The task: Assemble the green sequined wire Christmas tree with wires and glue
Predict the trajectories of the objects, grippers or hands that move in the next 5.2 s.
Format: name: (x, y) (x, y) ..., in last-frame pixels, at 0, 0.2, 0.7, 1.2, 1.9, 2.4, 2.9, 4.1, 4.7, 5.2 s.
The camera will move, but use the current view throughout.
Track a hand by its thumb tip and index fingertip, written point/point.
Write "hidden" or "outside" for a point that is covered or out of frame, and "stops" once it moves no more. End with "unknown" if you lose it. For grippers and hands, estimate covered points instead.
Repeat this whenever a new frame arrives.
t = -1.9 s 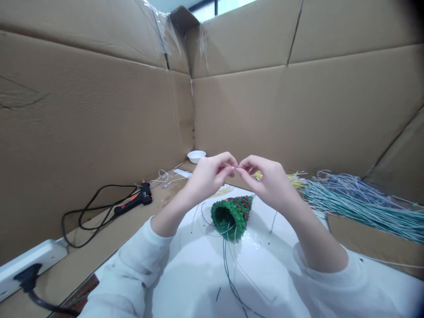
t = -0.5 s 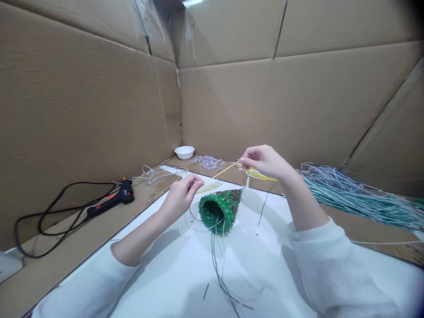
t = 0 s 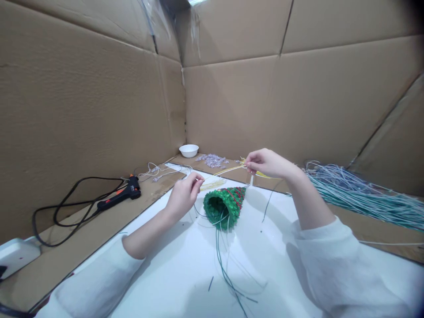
green sequined Christmas tree: (225, 207) (225, 207) (225, 207) (225, 207) (225, 207) (225, 205) (226, 203) (248, 218) (247, 235) (252, 241)
thin yellow wire: (227, 170) (225, 166) (221, 178) (217, 184) (211, 185) (231, 150) (319, 172) (392, 238) (374, 253) (362, 247)
left hand: (202, 182)/(204, 184) (202, 181)/(203, 183) (205, 186)/(207, 186) (207, 186)/(206, 189) (205, 187)/(204, 192) (205, 192)/(202, 210) (223, 196)/(224, 206) (244, 245)/(244, 234) (239, 242)/(239, 225) (236, 246)/(241, 230)
right hand: (248, 166)/(248, 170) (242, 168)/(245, 175) (231, 176)/(232, 182) (223, 179)/(222, 183) (217, 183)/(216, 186) (234, 153)/(233, 159) (331, 172)/(328, 176) (416, 251)/(395, 252) (395, 262)/(375, 258) (376, 252)/(362, 251)

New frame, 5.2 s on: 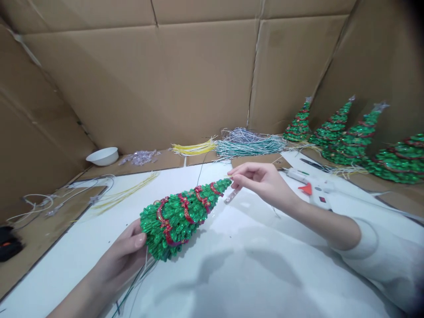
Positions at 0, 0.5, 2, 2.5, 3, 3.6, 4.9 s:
green sequined Christmas tree: (180, 216) (185, 216) (182, 202) (174, 217) (178, 215) (181, 212) hidden
thin yellow wire: (230, 179) (231, 179) (233, 175) (225, 188) (224, 189) (224, 189) (222, 251)
left hand: (148, 232)/(160, 214) (151, 218)/(163, 214) (169, 237)/(171, 230) (137, 214)/(151, 211) (146, 215)/(162, 216) (174, 249)/(178, 246) unknown
right hand: (233, 179)/(232, 182) (234, 178)/(233, 182) (237, 176)/(237, 181) (230, 189)/(230, 196) (228, 189)/(231, 196) (230, 190)/(232, 197) (237, 241)/(223, 249)

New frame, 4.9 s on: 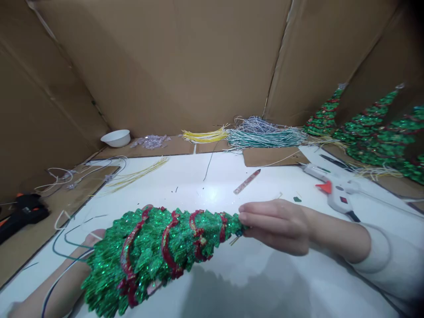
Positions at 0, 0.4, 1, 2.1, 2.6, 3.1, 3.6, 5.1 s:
thin yellow wire: (235, 239) (239, 220) (233, 189) (232, 193) (232, 194) (232, 194) (235, 181) (224, 196)
right hand: (250, 232)/(238, 238) (249, 217)/(242, 217) (240, 187)/(243, 194) (237, 195)/(241, 199) (237, 196)/(240, 200) (236, 195)/(239, 200) (241, 182)/(237, 185) (235, 193)/(231, 198)

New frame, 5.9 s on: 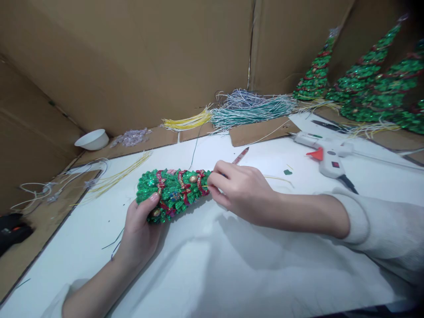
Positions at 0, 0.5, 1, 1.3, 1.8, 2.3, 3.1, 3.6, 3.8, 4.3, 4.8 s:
green sequined Christmas tree: (172, 193) (177, 190) (182, 189) (182, 190) (185, 190) (184, 192) (183, 191) (183, 190) (183, 193) (184, 196) (185, 202)
thin yellow wire: (206, 187) (207, 183) (214, 178) (213, 179) (217, 179) (215, 179) (214, 177) (216, 176) (214, 178) (216, 180) (219, 177)
left hand: (161, 190)/(164, 178) (172, 188)/(175, 184) (178, 183)/(183, 181) (182, 194)/(193, 185) (181, 206)/(188, 191) (182, 204)/(191, 190) (182, 201)/(199, 180) (176, 196)/(195, 180) (176, 196)/(195, 179) (173, 193)/(193, 189) (143, 204)/(183, 195)
right hand: (214, 182)/(215, 187) (214, 181)/(214, 182) (225, 178)/(217, 180) (218, 180)/(217, 176) (228, 179)/(220, 182) (223, 179)/(219, 178) (222, 177)/(215, 176) (229, 176)/(224, 179) (222, 179)/(219, 178) (226, 177)/(223, 179) (227, 176)/(225, 183)

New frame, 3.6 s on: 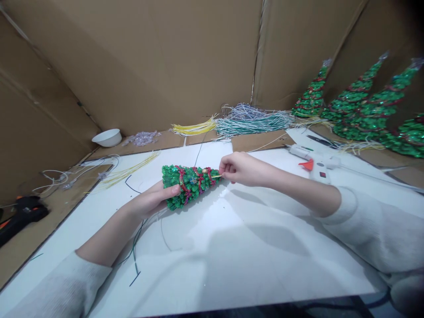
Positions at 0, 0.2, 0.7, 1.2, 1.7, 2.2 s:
green sequined Christmas tree: (187, 184) (187, 186) (187, 188) (188, 192) stops
left hand: (182, 187)/(198, 177) (182, 187)/(198, 176) (179, 184)/(196, 184) (155, 189)/(186, 187) (166, 190)/(186, 186) (167, 200)/(187, 191)
right hand: (228, 177)/(223, 179) (221, 179)/(218, 178) (224, 177)/(222, 179) (225, 176)/(223, 182) (225, 175)/(219, 179) (234, 177)/(230, 174)

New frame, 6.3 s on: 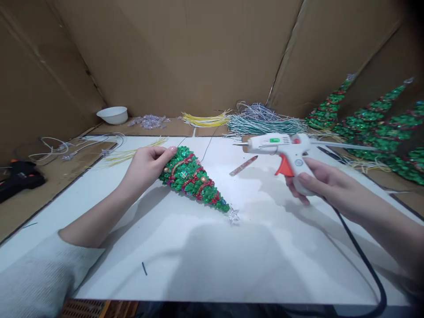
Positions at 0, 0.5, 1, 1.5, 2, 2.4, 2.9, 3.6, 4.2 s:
white hot glue gun: (288, 151) (255, 164) (251, 178) (249, 180) stops
left hand: (178, 150)/(177, 163) (175, 149)/(165, 157) (169, 150)/(163, 159) stops
right hand: (296, 173)/(290, 175) (250, 185)/(246, 186) (244, 199)/(247, 206) (242, 201)/(247, 205) (242, 203)/(244, 204) (241, 202)/(243, 203) (241, 202)/(242, 202) (241, 205)/(246, 205) (242, 205)/(244, 204)

